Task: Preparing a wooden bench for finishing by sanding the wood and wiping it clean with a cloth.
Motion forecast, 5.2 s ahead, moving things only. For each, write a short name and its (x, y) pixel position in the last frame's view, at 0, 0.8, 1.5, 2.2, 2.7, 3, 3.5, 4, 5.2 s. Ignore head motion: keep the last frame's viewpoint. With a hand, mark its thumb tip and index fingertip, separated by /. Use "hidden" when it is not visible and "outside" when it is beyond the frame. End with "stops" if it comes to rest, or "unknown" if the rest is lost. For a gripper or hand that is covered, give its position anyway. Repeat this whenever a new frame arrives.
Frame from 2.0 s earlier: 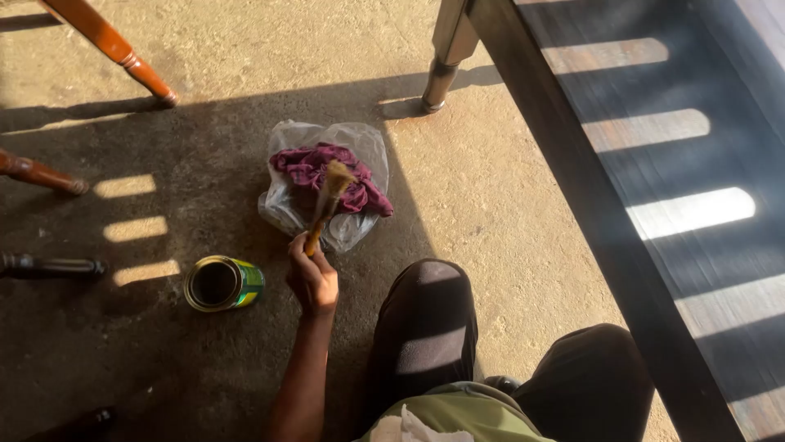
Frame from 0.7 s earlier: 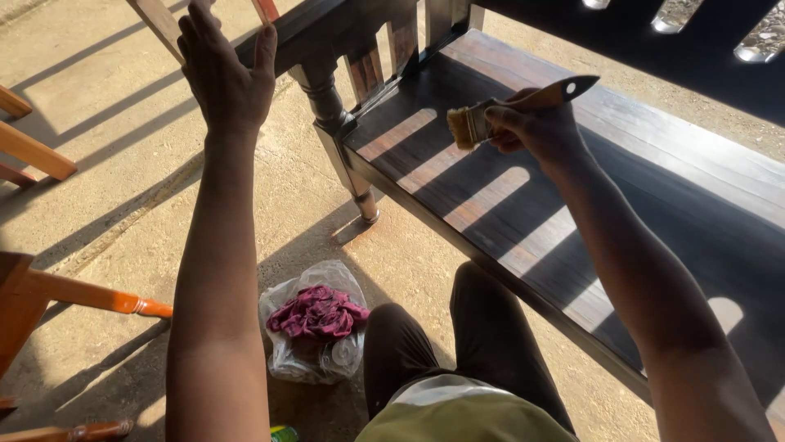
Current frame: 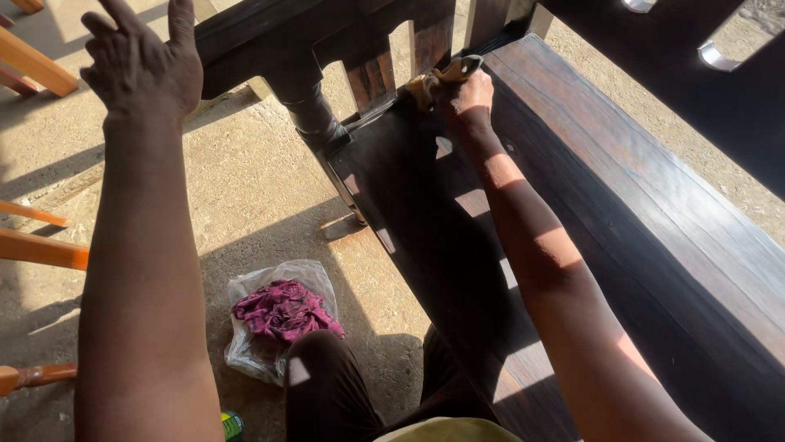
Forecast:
paintbrush with orange handle: (444, 77) (403, 95) (419, 93) (435, 86) (489, 74) (377, 120) (393, 109) (360, 147) (333, 126)
left hand: (167, 25)/outside (147, 87)/(68, 62) (370, 272)/(371, 261) (366, 270)/(370, 261) (365, 269)/(369, 260) (374, 269)/(376, 262) (367, 270)/(370, 261) (372, 267)/(373, 259) (378, 268)/(381, 260)
right hand: (428, 76)/(439, 78) (381, 92)/(381, 96) (413, 82)/(416, 94) (417, 74)/(423, 82) (478, 66)/(493, 66) (355, 130)/(365, 126) (373, 107)/(380, 112) (340, 158)/(350, 155) (321, 153)/(322, 147)

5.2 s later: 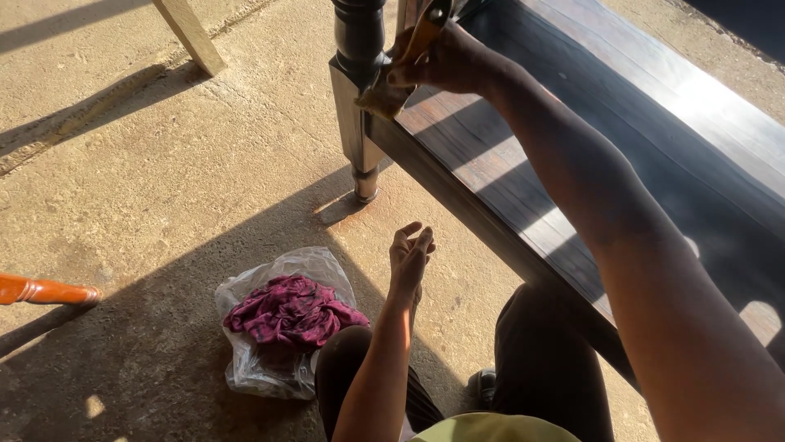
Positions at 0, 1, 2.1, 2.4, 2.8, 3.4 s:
paintbrush with orange handle: (407, 59) (463, 8) (444, 54) (557, 18) (435, 64) (472, 97)
left hand: (431, 231)/(424, 227) (395, 92)/(335, 107) (381, 77)/(342, 117) (384, 77)/(341, 116) (391, 71)/(344, 109) (385, 74)/(340, 117)
right hand: (392, 93)/(390, 87) (448, 15)/(459, 8) (431, 44)/(429, 61) (545, 4)/(531, 17) (414, 60)/(426, 52) (475, 90)/(479, 80)

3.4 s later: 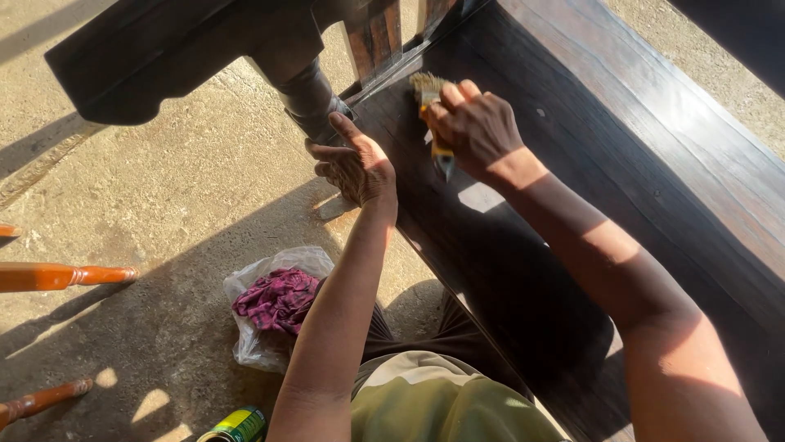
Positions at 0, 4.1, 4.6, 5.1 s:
magenta patterned cloth: (278, 300) (266, 336) (276, 320) (323, 317)
left hand: (334, 113)/(304, 144) (303, 319)/(265, 333) (346, 307)/(331, 307) (311, 333)/(283, 327)

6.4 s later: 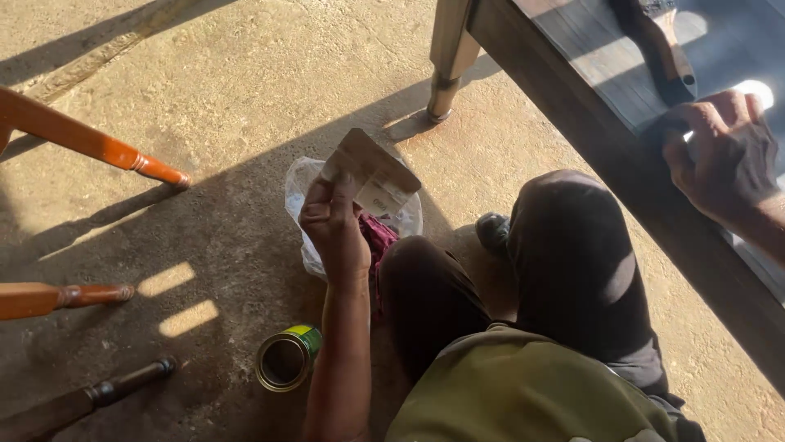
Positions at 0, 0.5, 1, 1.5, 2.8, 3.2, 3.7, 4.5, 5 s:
small tan piece of sandpaper: (372, 174) (427, 96) (472, 30) (473, 35) (519, 19) (551, 50) outside outside outside
left hand: (343, 176)/(350, 171) (403, 122)/(409, 115) (447, 100)/(436, 82) (456, 103)/(430, 74) (462, 78)/(458, 71) (503, 109)/(500, 99) outside outside outside
right hand: (669, 138)/(674, 124) (447, 149)/(433, 131) (465, 79)/(438, 82) (462, 109)/(448, 79) (493, 91)/(477, 79) (524, 127)/(495, 104) outside outside (501, 0)/outside

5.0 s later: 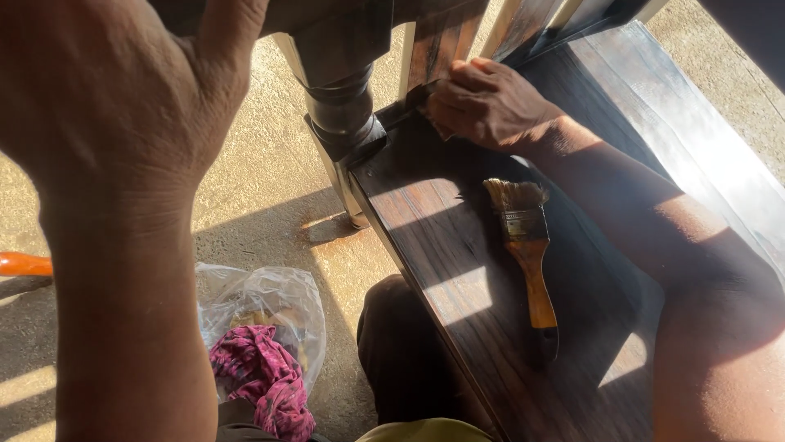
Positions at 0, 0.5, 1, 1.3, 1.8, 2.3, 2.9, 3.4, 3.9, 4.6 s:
small tan piece of sandpaper: (433, 113) (400, 132) (417, 110) (409, 103) (466, 94) (435, 113) (430, 109) (440, 110) (442, 102) (425, 107)
left hand: (219, 42)/(124, 0) (218, 44)/(116, 21) (220, 52)/outside (196, 62)/(96, 19) (232, 41)/(133, 4) (243, 37)/outside (224, 33)/(150, 8) (230, 42)/outside (226, 33)/outside (222, 39)/outside
right hand: (430, 132)/(433, 118) (410, 124)/(410, 122) (419, 132)/(412, 118) (413, 123)/(405, 107) (469, 93)/(463, 87) (443, 108)/(439, 104) (427, 111)/(429, 101) (436, 107)/(430, 101) (457, 98)/(453, 95) (427, 103)/(425, 99)

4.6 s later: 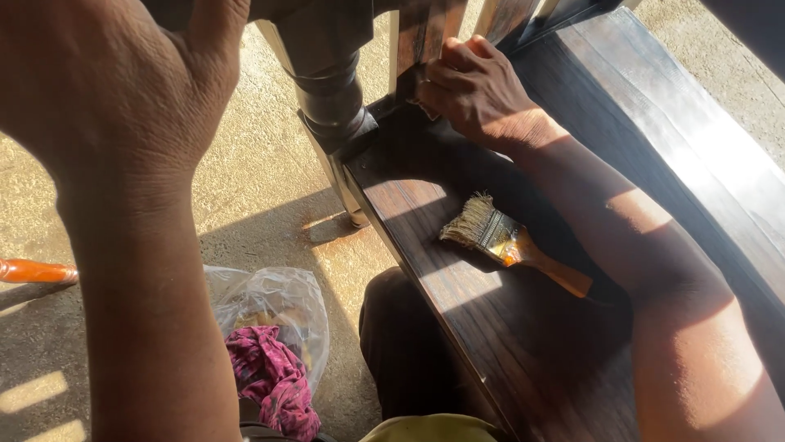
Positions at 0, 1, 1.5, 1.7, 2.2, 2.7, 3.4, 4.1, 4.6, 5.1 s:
small tan piece of sandpaper: (421, 98) (424, 110) (404, 118) (429, 96) (421, 103) (475, 71) (435, 144) (426, 75) (396, 115) (404, 109)
left hand: (213, 34)/outside (228, 31)/outside (225, 24)/outside (218, 31)/outside (229, 21)/outside (236, 11)/(155, 6) (427, 163)/(411, 144) (365, 101)/(328, 88) outside outside
right hand: (423, 94)/(421, 90) (429, 92)/(420, 87) (411, 107)/(416, 114) (428, 88)/(428, 86) (427, 96)/(426, 90) (454, 36)/(454, 24) (430, 90)/(392, 119) (426, 77)/(419, 73) (412, 116)/(403, 109) (422, 107)/(404, 105)

